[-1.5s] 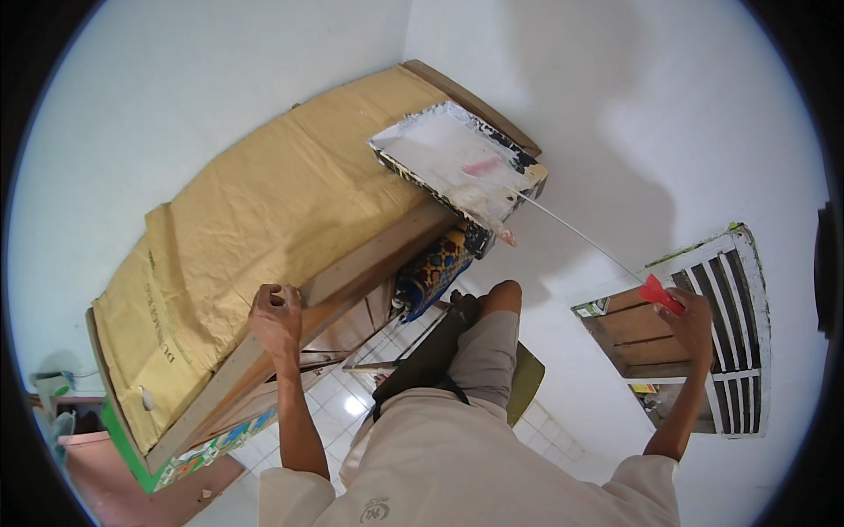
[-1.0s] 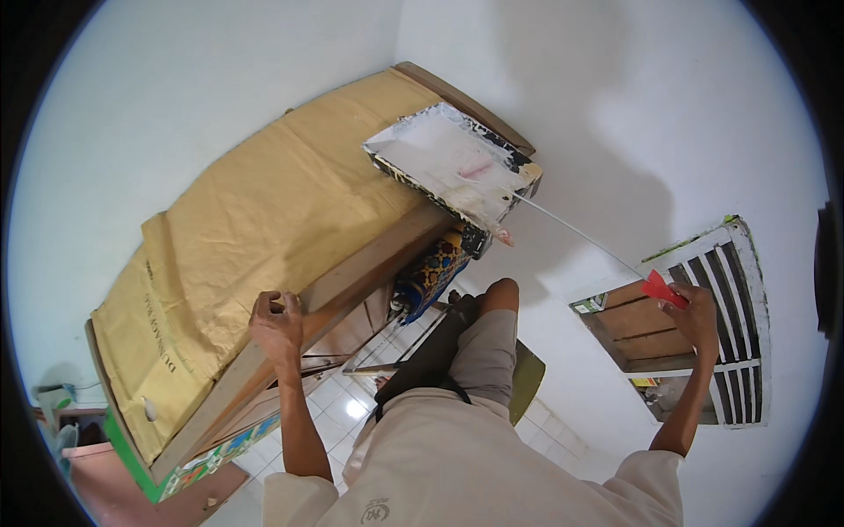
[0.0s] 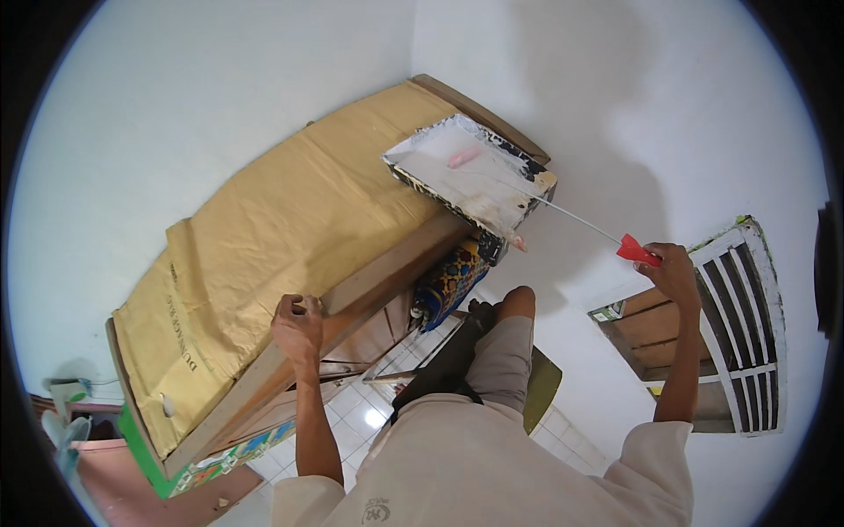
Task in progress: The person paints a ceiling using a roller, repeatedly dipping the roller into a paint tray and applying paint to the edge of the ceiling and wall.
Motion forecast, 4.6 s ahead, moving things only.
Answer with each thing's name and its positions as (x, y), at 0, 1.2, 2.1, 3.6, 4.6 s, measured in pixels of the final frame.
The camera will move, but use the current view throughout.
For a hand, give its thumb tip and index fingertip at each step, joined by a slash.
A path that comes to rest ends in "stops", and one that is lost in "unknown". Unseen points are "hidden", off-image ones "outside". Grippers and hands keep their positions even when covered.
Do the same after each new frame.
long paint roller with red handle: (559, 208) (556, 202) (583, 248) hidden hidden
right hand: (641, 267)/(648, 253) (643, 255)/(650, 242) (652, 319)/(664, 314) (746, 57)/(741, 64) (697, 47)/(685, 56)

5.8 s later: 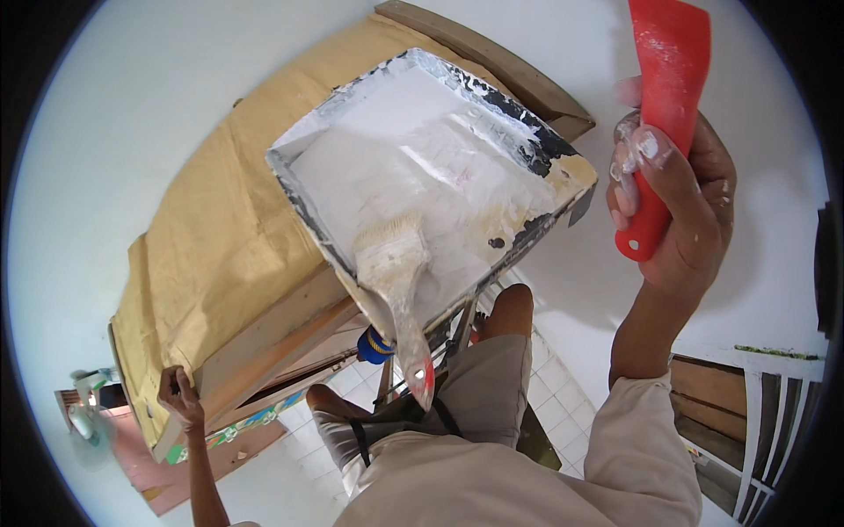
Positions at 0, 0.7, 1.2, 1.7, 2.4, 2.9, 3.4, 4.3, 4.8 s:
long paint roller with red handle: (666, 53) outside hidden hidden hidden hidden hidden hidden hidden
left hand: (176, 370)/(181, 372) (182, 378)/(187, 379) (194, 372)/(195, 374) (192, 354)/(191, 357) (196, 356)/(181, 352) (199, 359)/(176, 359) (195, 355)/(176, 363) (196, 359)/(181, 364) (198, 363)/(185, 367)
right hand: (645, 135)/(618, 89) (613, 105)/(593, 66) (622, 131)/(630, 99) (680, 12)/outside unknown

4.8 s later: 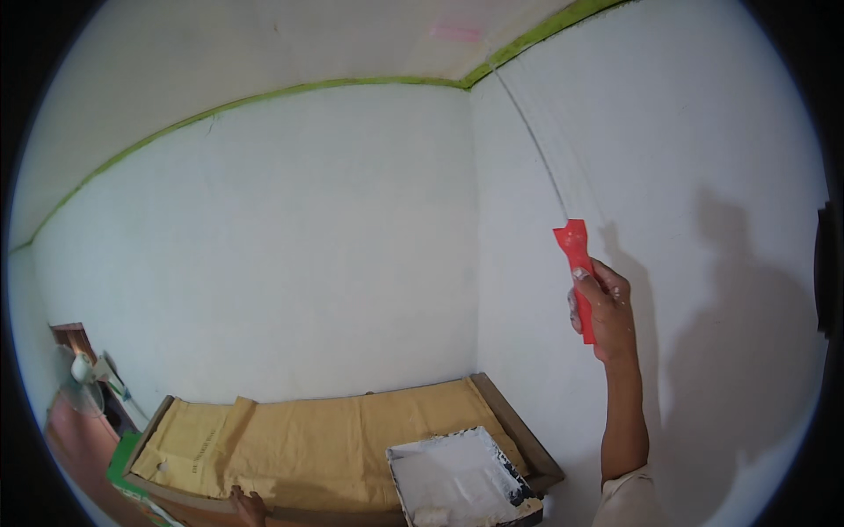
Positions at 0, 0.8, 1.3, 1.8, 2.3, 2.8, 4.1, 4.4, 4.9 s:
long paint roller with red handle: (546, 169) (658, 185) (734, 183) (741, 184) (663, 183) (610, 174) (557, 193) (498, 184) (549, 188)
right hand: (580, 273)/(571, 281) (694, 342)/(674, 336) (756, 381)/(731, 363) (756, 389)/(733, 366) (697, 358)/(677, 346) (649, 324)/(634, 317) (565, 384)/(555, 355) (522, 324)/(511, 306) (550, 413)/(549, 370)

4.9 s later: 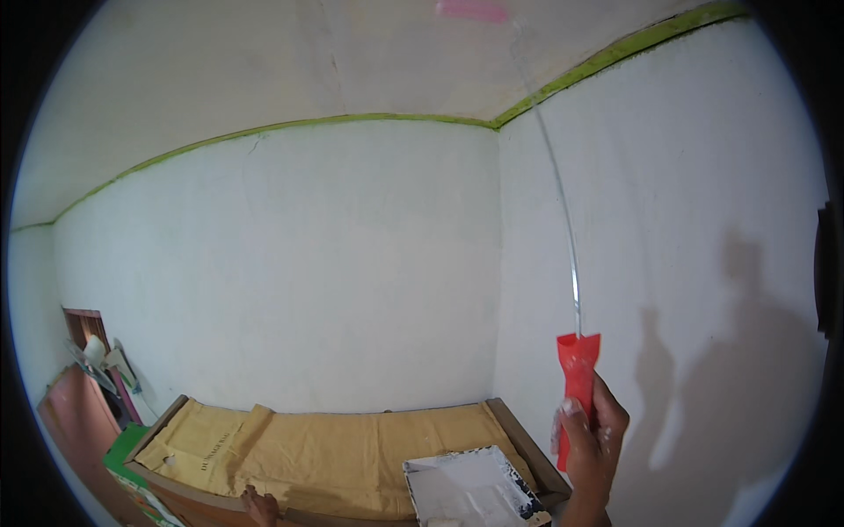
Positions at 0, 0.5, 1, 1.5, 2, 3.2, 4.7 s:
long paint roller with red handle: (567, 224) (565, 232) (516, 229) (573, 230) (465, 203) (574, 221) (464, 200)
right hand: (567, 400)/(565, 368) (555, 426)/(557, 386) (526, 384)/(523, 352) (560, 429)/(562, 399) (484, 306)/(474, 300) (587, 376)/(579, 360) (479, 258)/(475, 263)

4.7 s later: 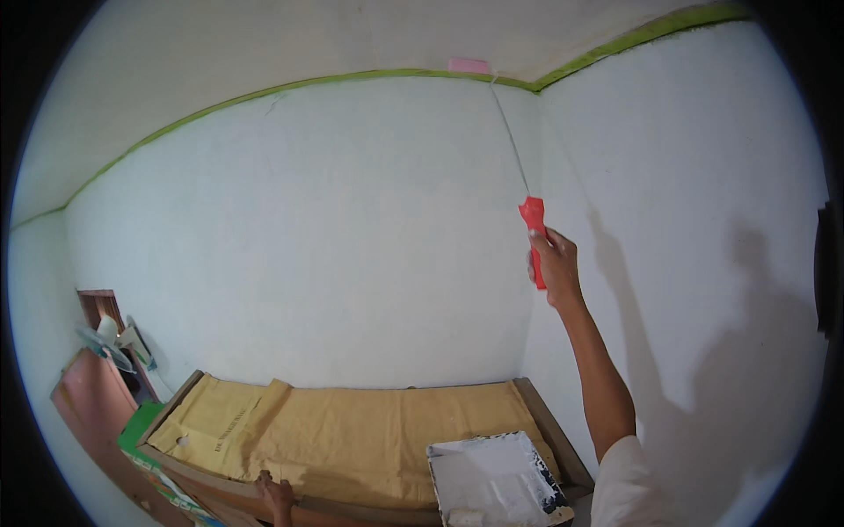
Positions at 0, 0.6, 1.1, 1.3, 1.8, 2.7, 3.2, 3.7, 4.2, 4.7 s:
long paint roller with red handle: (518, 163) (593, 277) (597, 286) (617, 271) (616, 254) (569, 481) (564, 525) outside outside outside
right hand: (534, 231)/(528, 236) (583, 424)/(589, 415) (590, 430)/(602, 420) (606, 423)/(615, 411) (604, 409)/(616, 390) outside outside outside outside outside

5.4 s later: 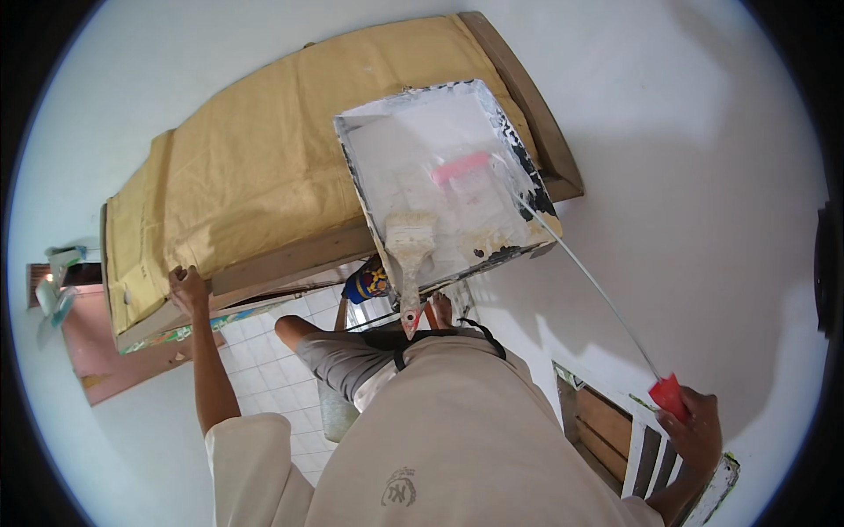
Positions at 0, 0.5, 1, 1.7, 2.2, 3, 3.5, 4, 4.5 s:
long paint roller with red handle: (591, 279) (613, 306) (606, 294) (587, 267) (602, 284) (615, 298) (603, 289) (578, 270) (627, 14)
right hand: (665, 420)/(676, 398) (685, 448)/(705, 418) (674, 428)/(687, 406) (655, 402)/(671, 385) (666, 422)/(684, 398) (686, 432)/(703, 411) (669, 421)/(685, 400) (640, 412)/(651, 395) (624, 298)/(632, 260)

